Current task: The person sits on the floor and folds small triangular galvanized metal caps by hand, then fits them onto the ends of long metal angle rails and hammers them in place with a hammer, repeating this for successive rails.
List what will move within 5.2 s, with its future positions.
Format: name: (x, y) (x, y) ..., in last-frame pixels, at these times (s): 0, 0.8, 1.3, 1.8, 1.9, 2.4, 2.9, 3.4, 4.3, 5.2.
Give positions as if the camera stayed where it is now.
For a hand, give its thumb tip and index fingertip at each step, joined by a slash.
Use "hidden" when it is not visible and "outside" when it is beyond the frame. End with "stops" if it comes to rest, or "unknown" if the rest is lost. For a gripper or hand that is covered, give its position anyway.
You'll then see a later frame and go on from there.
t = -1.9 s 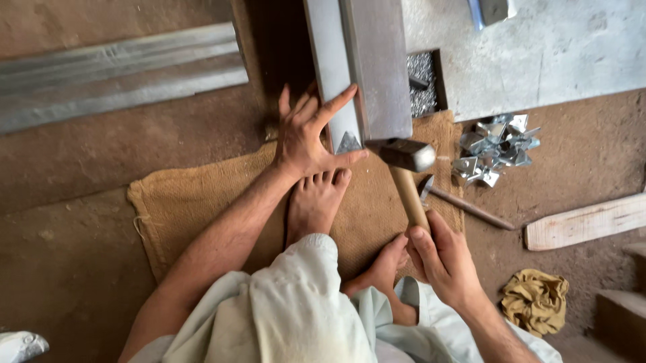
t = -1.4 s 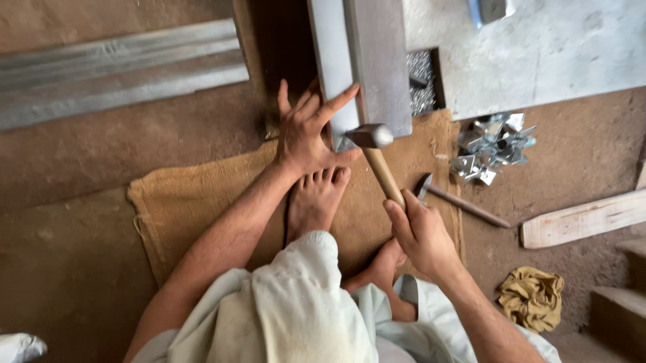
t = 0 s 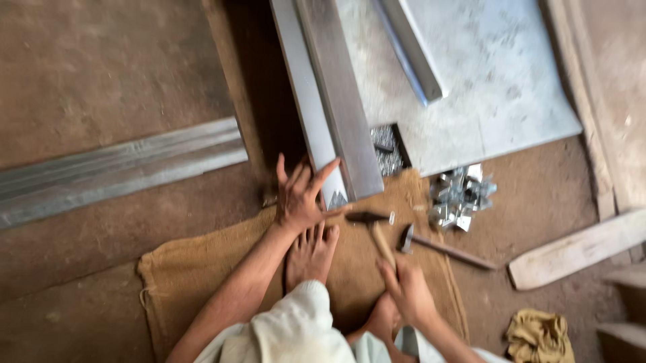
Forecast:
cross-peen hammer with light wooden handle: (380, 240) (388, 244) (393, 247) (393, 247) (393, 247) (393, 247) (404, 264) (423, 219) (492, 264) (412, 242)
long galvanized metal rail: (308, 101) (312, 29) (307, 28) (320, 41) (323, 42) (357, 93) (356, 108) (354, 115) (357, 123) (352, 93)
left hand: (353, 211)/(335, 157) (362, 177)/(361, 131) (364, 179)/(365, 125) (362, 171)/(367, 124) (365, 167)/(375, 118) (386, 211)/(389, 167) (378, 206)/(378, 168) (375, 204)/(375, 168) (369, 207)/(381, 168) (372, 208)/(383, 166)
right hand: (379, 266)/(381, 267) (381, 159)/(382, 160) (374, 193)/(374, 188) (360, 173)/(381, 144) (361, 156)/(377, 132) (386, 191)/(384, 179) (397, 297)/(393, 289) (420, 256)/(422, 266) (433, 254)/(443, 261) (408, 260)/(410, 283)

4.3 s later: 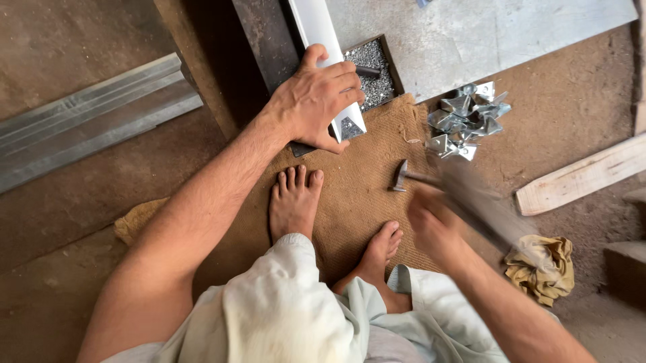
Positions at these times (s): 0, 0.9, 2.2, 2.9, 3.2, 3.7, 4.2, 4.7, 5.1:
cross-peen hammer with light wooden handle: (479, 212) (397, 183) (381, 206) stops
small hammer with dark thin handle: (422, 178) (422, 178) (358, 133) (387, 171) (436, 183) stops
long galvanized metal rail: (317, 38) outside (298, 42) (289, 17) (295, 1) (261, 76) (204, 100) stops
small triangular metal cap: hidden hidden hidden hidden hidden (447, 147) (420, 151) (359, 183) (390, 150)
left hand: (346, 146)/(356, 97) (349, 147)/(358, 94) outside/(318, 6) outside/(318, 9) (334, 34)/outside (155, 128)/(152, 82) (310, 176)/(300, 112) (361, 199)/(370, 168) (387, 168)/(399, 121)
right hand: (418, 196)/(429, 203) (395, 201)/(398, 223) (372, 157)/(361, 113) (368, 160)/(344, 162) (394, 191)/(384, 171) (439, 150)/(452, 152) (433, 166)/(419, 169) (381, 188)/(363, 171) (401, 166)/(395, 148)

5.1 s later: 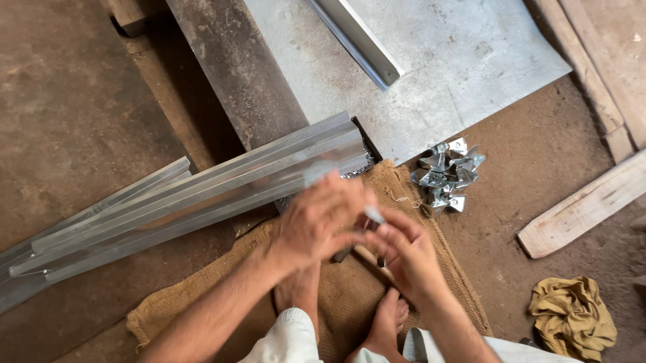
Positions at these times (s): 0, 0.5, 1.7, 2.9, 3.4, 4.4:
small hammer with dark thin handle: (383, 261) (383, 261) (411, 276) (402, 203) (404, 223) (373, 267)
long galvanized metal rail: (197, 200) (192, 209) (176, 202) (164, 204) (156, 204) (240, 173)
small triangular metal cap: (372, 215) (369, 171) (347, 151) (344, 150) (345, 152) (303, 264)
left hand: (369, 233)/(367, 193) (336, 199)/(330, 146) (346, 165)/(338, 139) (342, 165)/(333, 140) (341, 165)/(335, 141) (317, 268)/(281, 214)
right hand: (384, 229)/(378, 212) (387, 170)/(378, 167) (390, 279)/(402, 266) (390, 163)/(387, 150) (391, 184)/(388, 170) (315, 262)/(311, 252)

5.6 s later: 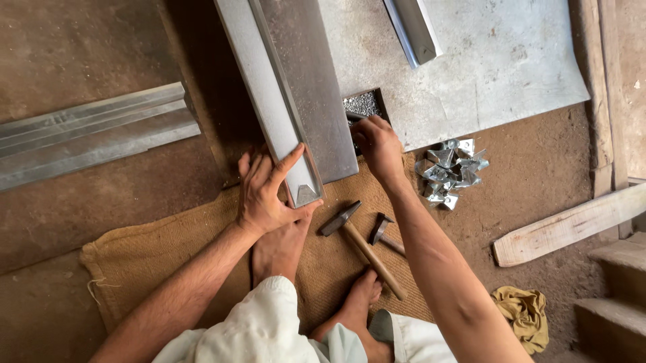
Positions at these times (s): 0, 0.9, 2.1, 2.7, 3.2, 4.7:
cross-peen hammer with light wooden handle: (363, 245) (363, 245) (355, 237) (355, 233) (337, 212) (346, 220)
long galvanized metal rail: (268, 96) (269, 102) (266, 118) (266, 116) (260, 97) (260, 113)
small triangular metal cap: (306, 194) (304, 194) (295, 192) stops
left hand: (318, 206)/(299, 147) (319, 206)/(298, 148) (311, 205)/(288, 145) (314, 201)/(292, 139) (316, 199)/(296, 136) (326, 199)/(301, 129)
right hand: (354, 130)/(355, 129) (355, 138)/(351, 132) (361, 255)/(372, 243) (368, 271)/(366, 259) (357, 255)/(363, 268) (350, 239)/(351, 251)

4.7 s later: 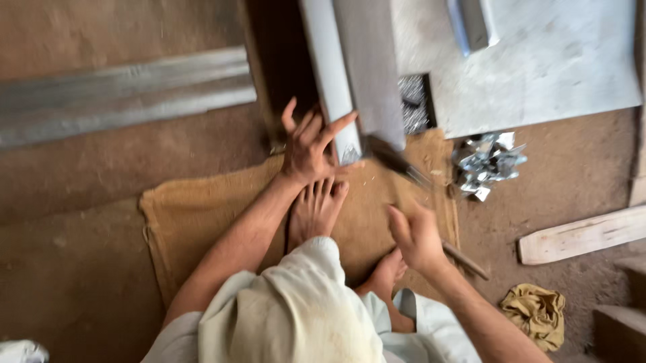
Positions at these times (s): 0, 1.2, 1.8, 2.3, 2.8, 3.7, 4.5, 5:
cross-peen hammer with light wooden handle: (402, 187) (429, 218) (429, 218) (429, 218) (429, 218) (429, 218) (455, 215) (456, 209)
long galvanized metal rail: (329, 79) (353, 24) (360, 20) (362, 21) (356, 27) (392, 43) (382, 53) (385, 58)
small triangular metal cap: (350, 154) hidden hidden hidden hidden (397, 149) (388, 148) (389, 150)
left hand: (378, 168)/(366, 98) (372, 131)/(385, 75) (375, 122)/(383, 66) (377, 118)/(384, 63) (376, 120)/(384, 64) (403, 167)/(417, 120) (387, 166)/(397, 122) (388, 165)/(398, 122)
right hand: (397, 209)/(395, 221) (402, 175)/(401, 166) (385, 153)/(392, 140) (388, 152)/(402, 135) (380, 140)/(408, 106) (412, 156)/(415, 139) (434, 230)/(416, 245) (426, 239)/(418, 248)

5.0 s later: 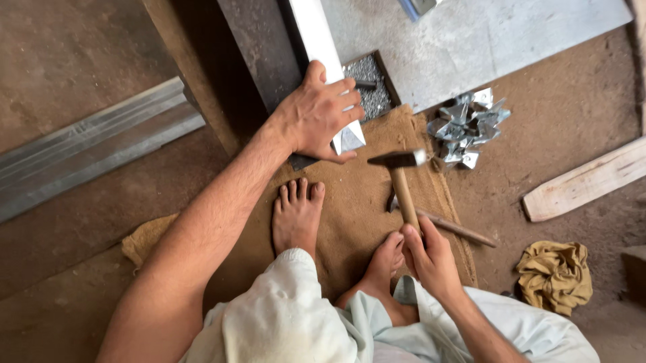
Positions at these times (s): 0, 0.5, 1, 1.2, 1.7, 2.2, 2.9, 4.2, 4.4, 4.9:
cross-peen hammer with light wooden handle: (404, 197) (418, 197) (410, 192) (393, 165) (445, 188) (405, 153) (397, 176) (378, 214) stops
small hammer with dark thin handle: (447, 225) (447, 225) (447, 225) (447, 225) (447, 225) (447, 225) (447, 225) (374, 147) (376, 150) (393, 160)
long galvanized metal rail: (319, 48) (319, 53) (321, 61) (317, 50) (322, 59) (317, 53) (315, 48) (289, 53) (280, 40) (283, 46)
left hand: (353, 156)/(352, 110) (353, 158)/(353, 110) (352, 153)/(350, 108) (351, 154)/(348, 111) (349, 158)/(351, 107) (343, 157)/(348, 106) (343, 156)/(349, 104) (323, 20)/(312, 0) (324, 10)/(316, 2) (324, 12)/(320, 9)
right hand: (406, 223)/(402, 234) (419, 239)/(417, 242) (404, 212)/(413, 217) (406, 208)/(413, 215) (429, 208)/(439, 209) (412, 182)/(414, 191) (398, 205)/(402, 206) (379, 168)/(372, 132) (382, 167)/(366, 147) (389, 166)/(352, 165)

